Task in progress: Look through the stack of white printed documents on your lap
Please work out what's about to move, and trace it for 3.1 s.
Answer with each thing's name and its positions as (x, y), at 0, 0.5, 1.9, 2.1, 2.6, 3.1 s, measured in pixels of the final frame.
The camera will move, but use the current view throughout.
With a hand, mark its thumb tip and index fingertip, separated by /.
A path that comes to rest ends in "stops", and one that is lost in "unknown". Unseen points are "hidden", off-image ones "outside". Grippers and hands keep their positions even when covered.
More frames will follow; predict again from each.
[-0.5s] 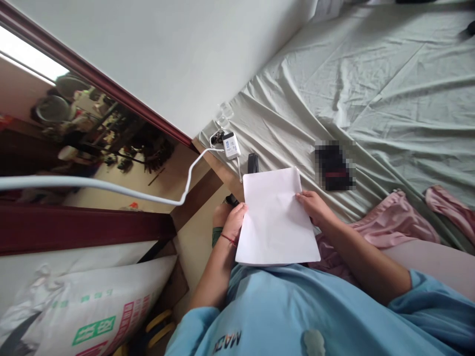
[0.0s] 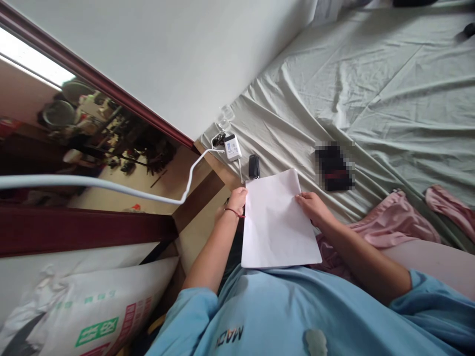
stack of white printed documents: (279, 220) (282, 213) (280, 200) (281, 202) (276, 194) (276, 194)
left hand: (250, 190)/(248, 193) (250, 184)/(251, 183) unknown
right hand: (294, 198)/(293, 203) (297, 194)/(296, 200) (302, 185)/(294, 187) (300, 186)/(295, 190) (305, 187)/(301, 179) (302, 188)/(297, 188)

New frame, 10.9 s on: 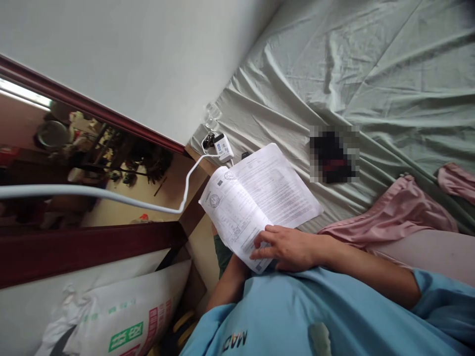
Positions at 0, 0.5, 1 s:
stack of white printed documents: (263, 201) (266, 195) (266, 190)
right hand: (274, 268)/(252, 260) (266, 241)/(263, 238) (280, 206)/(279, 192)

